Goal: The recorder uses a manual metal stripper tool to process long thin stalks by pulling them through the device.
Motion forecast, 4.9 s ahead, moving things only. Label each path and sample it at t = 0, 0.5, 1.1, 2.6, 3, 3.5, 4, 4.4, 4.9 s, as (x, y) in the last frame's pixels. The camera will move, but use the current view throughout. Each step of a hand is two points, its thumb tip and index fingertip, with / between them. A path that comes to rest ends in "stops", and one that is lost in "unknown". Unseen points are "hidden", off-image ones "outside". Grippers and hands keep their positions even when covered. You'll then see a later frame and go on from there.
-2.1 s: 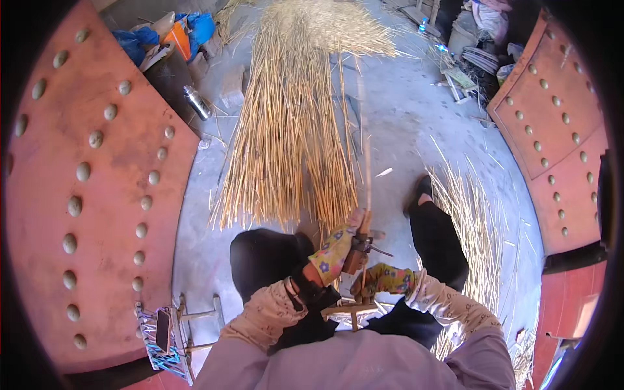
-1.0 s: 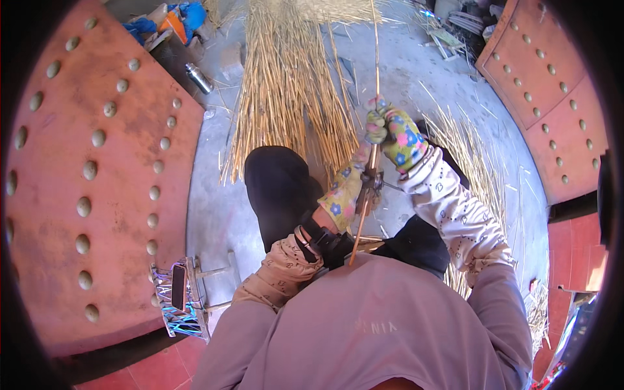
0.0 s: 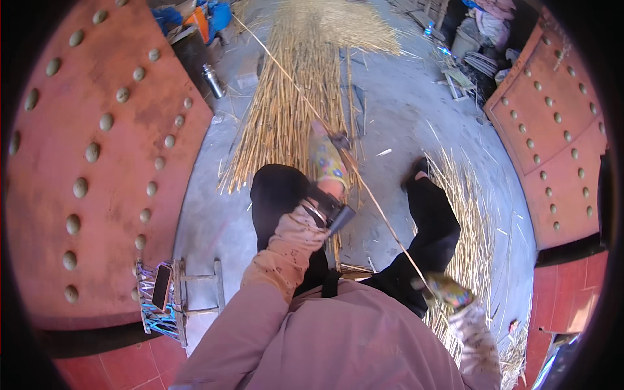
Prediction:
wood and metal stripper tool: (340, 142) (323, 131) (313, 122) (343, 154) (354, 181) (418, 248) (421, 282) (386, 239) (380, 249)
long thin stalk: (336, 148) (332, 155) (379, 215) hidden hidden hidden hidden hidden hidden
long thin stalk: hidden hidden hidden (353, 104) (360, 127) (400, 172) (446, 141) (475, 130) (448, 131)
left hand: (321, 129)/(338, 138) (308, 136)/(322, 142) (287, 105)/(308, 116) (330, 131)/(346, 151) (345, 162)/(359, 180) (428, 222)/(429, 242) (441, 255)/(442, 277) (395, 208)/(399, 236) (385, 206)/(389, 235)
right hand: (419, 283)/(416, 284) (422, 299)/(418, 300) (439, 292)/(430, 292) (357, 158)/(355, 161) (378, 210)/(373, 215) (418, 198)/(407, 197) (460, 204)/(442, 206) (492, 91)/(483, 93) (456, 111)/(449, 123)

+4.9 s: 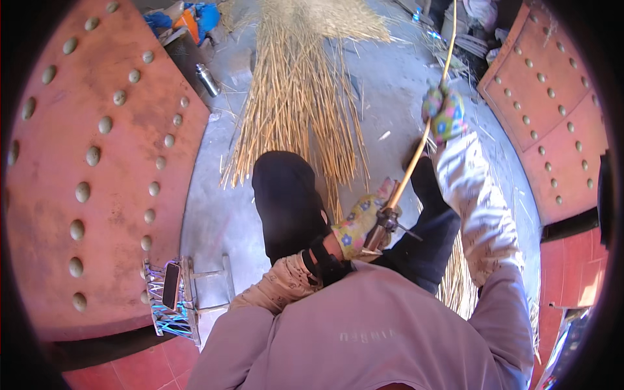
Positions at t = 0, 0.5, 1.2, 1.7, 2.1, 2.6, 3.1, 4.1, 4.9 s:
wood and metal stripper tool: (386, 221) (385, 139) (376, 132) (350, 126) (387, 159) (371, 157) (363, 143) (342, 130) (277, 121)
long thin stalk: (438, 102) (373, 82) (350, 102) (332, 106) (380, 145) (365, 150) (375, 169) hidden hidden
left hand: (386, 178)/(393, 207) (369, 107)/(383, 126) (362, 122)/(377, 131) (341, 124)/(352, 131) (374, 148)/(385, 157) (353, 145)/(365, 154) (351, 135)/(360, 137) (331, 101)/(345, 123) (259, 115)/(288, 123)
right hand: (443, 83)/(439, 94) (426, 159)/(417, 159) (434, 252)/(432, 257) (429, 254)/(425, 258) (416, 201)/(406, 211) (427, 241)/(417, 249) (424, 263)/(418, 270) (409, 153)/(406, 142) (304, 148)/(299, 142)

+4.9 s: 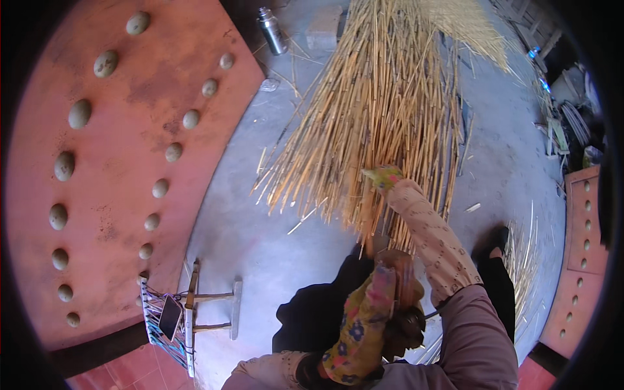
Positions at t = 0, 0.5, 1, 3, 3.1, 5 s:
wood and metal stripper tool: (402, 307) (437, 319) (444, 347) (497, 306) (498, 311) hidden
long thin stalk: hidden (468, 137) (509, 254) (479, 338) (487, 326) outside
left hand: (373, 274)/(415, 294) (438, 284)/(445, 305) (457, 323)/(448, 342) (503, 294)/(498, 305) (503, 295)/(498, 306) (454, 119)/(428, 96)
right hand: (385, 190)/(381, 177) (444, 228)/(452, 205) (502, 267)/(497, 266) outside outside outside

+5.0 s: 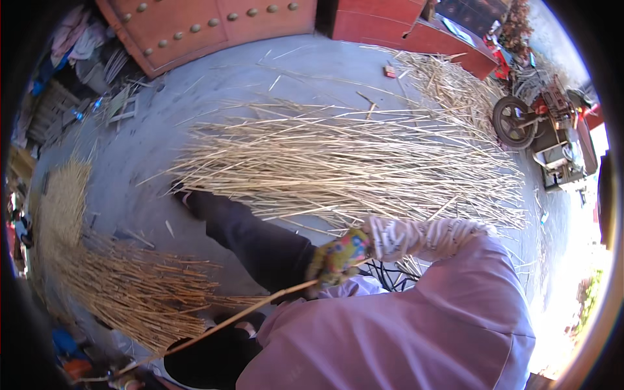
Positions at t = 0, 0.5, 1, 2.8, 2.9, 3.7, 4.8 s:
wood and metal stripper tool: hidden hidden hidden (122, 266) (117, 275) (145, 382) (146, 345)
long thin stalk: (244, 312) (374, 275) (322, 146) (202, 246) (199, 248) hidden hidden
left hand: (113, 351)/(113, 352) (170, 240)/(158, 240) (176, 214)/(163, 213) (123, 260)/(123, 264) (114, 275)/(116, 277) outside/(141, 386) (136, 357)/(142, 343)
right hand: (340, 260)/(333, 239) (416, 281)/(408, 279) (237, 212)/(224, 198) (298, 231)/(306, 235) (307, 228)/(314, 231) (344, 142)/(339, 134) (175, 309)/(176, 310)

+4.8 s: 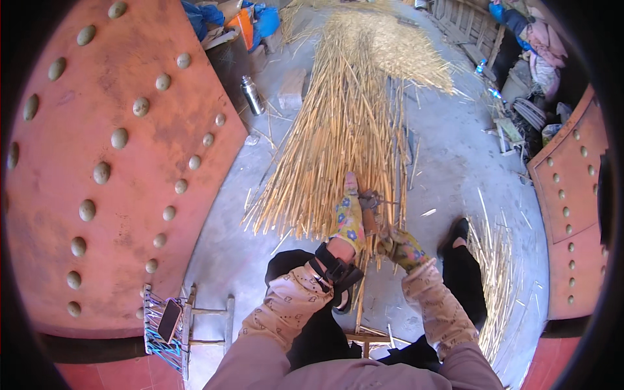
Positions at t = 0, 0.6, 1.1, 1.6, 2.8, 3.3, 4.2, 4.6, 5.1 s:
wood and metal stripper tool: (370, 203) (420, 330) (387, 350) (392, 348) (417, 183) (420, 215) (402, 213) (439, 279) (450, 298)
long thin stalk: (398, 166) (438, 254) (482, 253) (477, 252) (421, 214) (416, 200) (414, 272) (439, 278) (448, 336)
left hand: (350, 176)/(368, 193) (432, 314)/(435, 313) (402, 325)/(399, 343) (411, 324)/(404, 343) (411, 213)/(404, 217) (412, 225)/(406, 212) (404, 231)/(395, 223) (429, 261)/(436, 271) (443, 276)/(449, 288)
right hand: (386, 237)/(383, 237) (449, 257)/(436, 245) (520, 202)/(509, 196) (517, 209)/(501, 206) (450, 374)/(451, 368) (437, 295)/(435, 291) outside (439, 332)/(430, 334) (439, 368)/(437, 361)

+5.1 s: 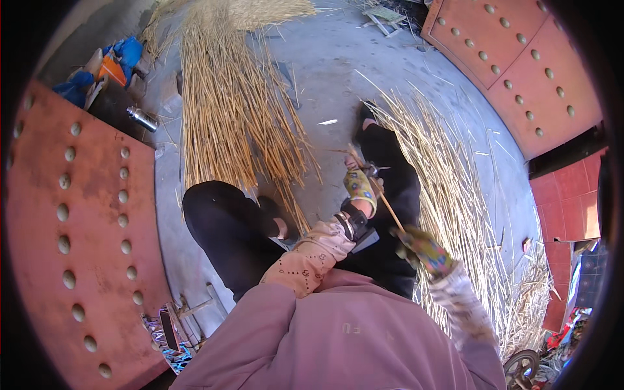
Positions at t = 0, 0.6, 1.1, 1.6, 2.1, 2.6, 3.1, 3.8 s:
wood and metal stripper tool: (370, 172) (262, 118) (197, 133) (220, 134) (223, 136) (305, 177) (311, 211) (293, 199)
long thin stalk: (388, 208) (363, 203) hidden hidden hidden hidden hidden hidden
long thin stalk: hidden hidden hidden hidden (270, 90) (294, 91) (377, 91) (304, 121)
left hand: (345, 155)/(363, 164) (239, 109)/(259, 112) (174, 128)/(189, 131) (209, 128)/(217, 124) (204, 125)/(225, 131) (292, 145)/(307, 169) (302, 184)/(319, 196) (288, 164)/(304, 194)
right hand: (401, 244)/(396, 238) (467, 275)/(462, 274) (479, 217)/(483, 204) (288, 153)/(286, 146) (285, 154)/(282, 148) (330, 207)/(315, 203) (378, 73)/(365, 73) (312, 102)/(300, 113)

